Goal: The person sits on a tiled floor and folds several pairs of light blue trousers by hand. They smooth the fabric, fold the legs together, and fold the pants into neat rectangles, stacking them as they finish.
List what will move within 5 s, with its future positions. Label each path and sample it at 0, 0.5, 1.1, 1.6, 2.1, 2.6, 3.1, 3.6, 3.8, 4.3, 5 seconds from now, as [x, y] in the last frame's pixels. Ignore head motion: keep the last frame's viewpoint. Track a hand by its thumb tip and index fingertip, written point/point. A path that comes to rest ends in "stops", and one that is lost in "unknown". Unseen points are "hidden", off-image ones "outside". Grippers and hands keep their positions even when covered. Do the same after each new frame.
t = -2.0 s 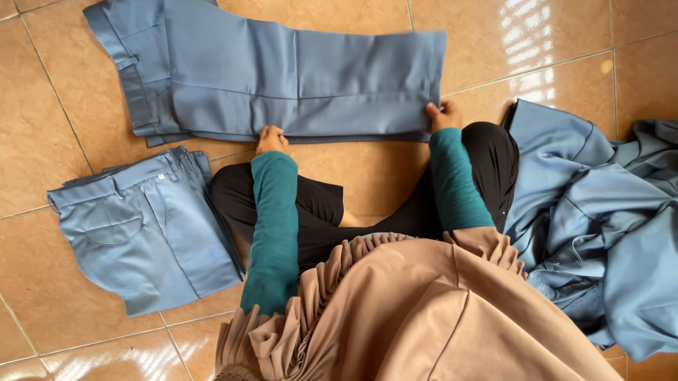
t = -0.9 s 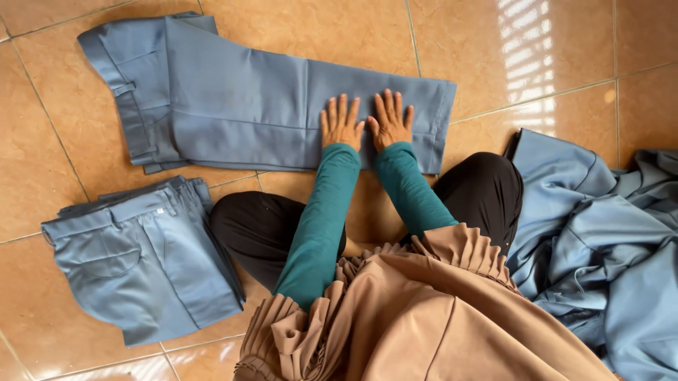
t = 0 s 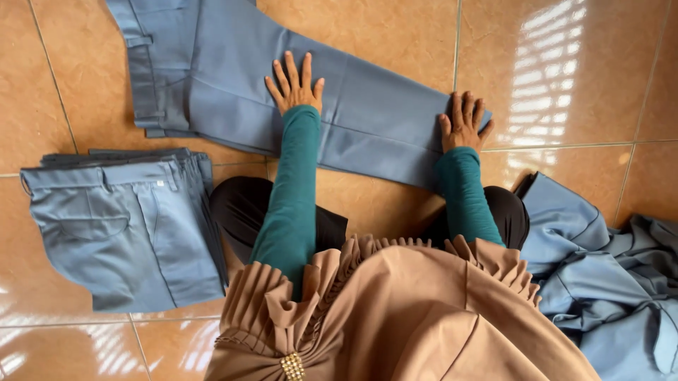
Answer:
light blue trousers: [286, 90] [307, 98] [311, 95] [314, 95] [368, 114] [313, 88] [320, 91] [317, 93] [315, 96] [315, 94] [328, 109]
left hand: [322, 81]/[308, 56] [321, 157]/[319, 154] [320, 157]/[318, 154] [324, 165]/[321, 138] [414, 170]/[418, 169] [329, 132]/[336, 120] [334, 130]/[320, 112] [334, 106]/[326, 83] [370, 97]/[367, 69] [357, 97]/[349, 71] [358, 155]/[341, 131]
right hand: [444, 116]/[458, 94] [451, 150]/[468, 132] [454, 148]/[470, 130] [453, 146]/[466, 141] [597, 191]/[597, 171] [385, 111]/[398, 105] [452, 107]/[451, 96] [456, 121]/[470, 104] [434, 97]/[453, 77] [470, 91]/[492, 74] [460, 170]/[472, 153]

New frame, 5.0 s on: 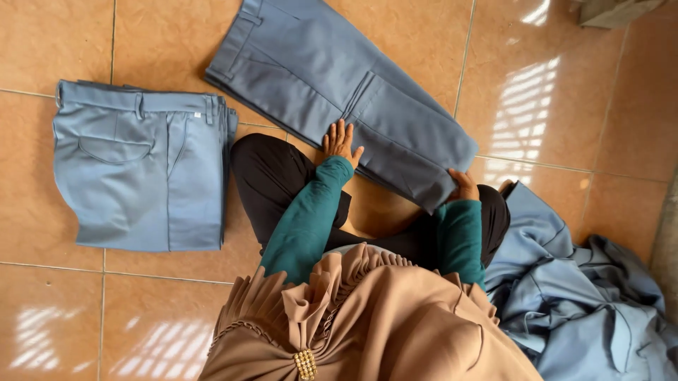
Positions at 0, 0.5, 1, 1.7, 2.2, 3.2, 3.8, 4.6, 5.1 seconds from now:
light blue trousers: [344, 101] [389, 118] [374, 112] [374, 114] [397, 113] stops
left hand: [363, 147]/[352, 124] [391, 172]/[393, 178] [352, 158]/[349, 169] [322, 128]/[304, 121] [337, 158]/[332, 162] [353, 133]/[357, 112] stops
right hand: [451, 170]/[462, 160] [473, 122]/[495, 102] [378, 171]/[387, 142] [391, 172]/[396, 145] [436, 158]/[431, 125] [373, 120]/[381, 99] [470, 101]/[463, 83] [388, 119]/[395, 97] [422, 150]/[437, 136]

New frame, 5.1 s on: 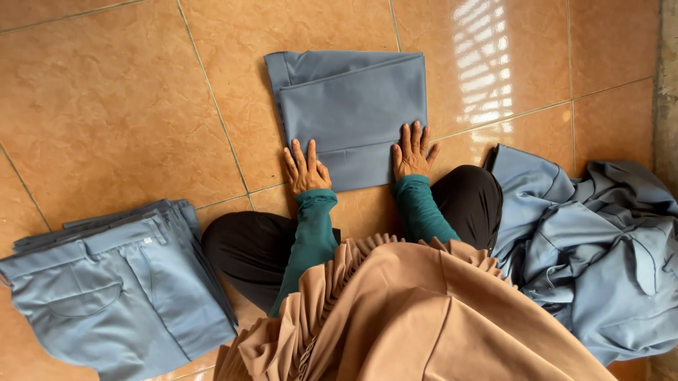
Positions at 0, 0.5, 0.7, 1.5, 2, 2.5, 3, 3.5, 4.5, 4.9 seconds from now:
light blue trousers: [352, 119] [348, 112] [348, 125] [327, 134] [342, 138] [347, 126] [352, 122] [349, 118] [351, 115] [354, 119]
left hand: [315, 162]/[311, 141] [313, 152]/[271, 142] [319, 169]/[287, 163] [348, 147]/[329, 128] [364, 183]/[360, 161] [319, 143]/[306, 126] [296, 168]/[292, 164] [289, 172]/[288, 168] [292, 168]/[289, 166] [323, 182]/[302, 183]
right hand: [395, 146]/[405, 125] [375, 176]/[389, 132] [378, 200]/[381, 157] [369, 187]/[374, 172] [383, 162]/[395, 140] [375, 148]/[382, 125] [418, 149]/[418, 140] [406, 158]/[409, 154] [411, 168]/[415, 171] [408, 174]/[414, 182]

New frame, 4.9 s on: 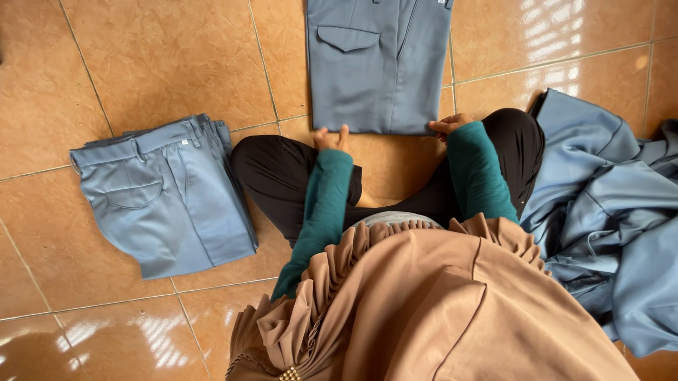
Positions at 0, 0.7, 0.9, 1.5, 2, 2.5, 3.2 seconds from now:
light blue trousers: [378, 61] [369, 83] [363, 91] [145, 165] [177, 201] [154, 213] [157, 207]
left hand: [342, 127]/[322, 127] [373, 138]/[350, 140] [363, 142]/[341, 138] [183, 243]/[150, 237] [228, 249]/[204, 265] [185, 204]/[156, 208] [196, 181]/[165, 185]
right hand: [429, 123]/[434, 132] [437, 74]/[442, 81] [433, 66]/[433, 65] [151, 76]/[145, 46] [206, 156]/[210, 130] [177, 178]/[153, 158] [190, 176]/[164, 159]

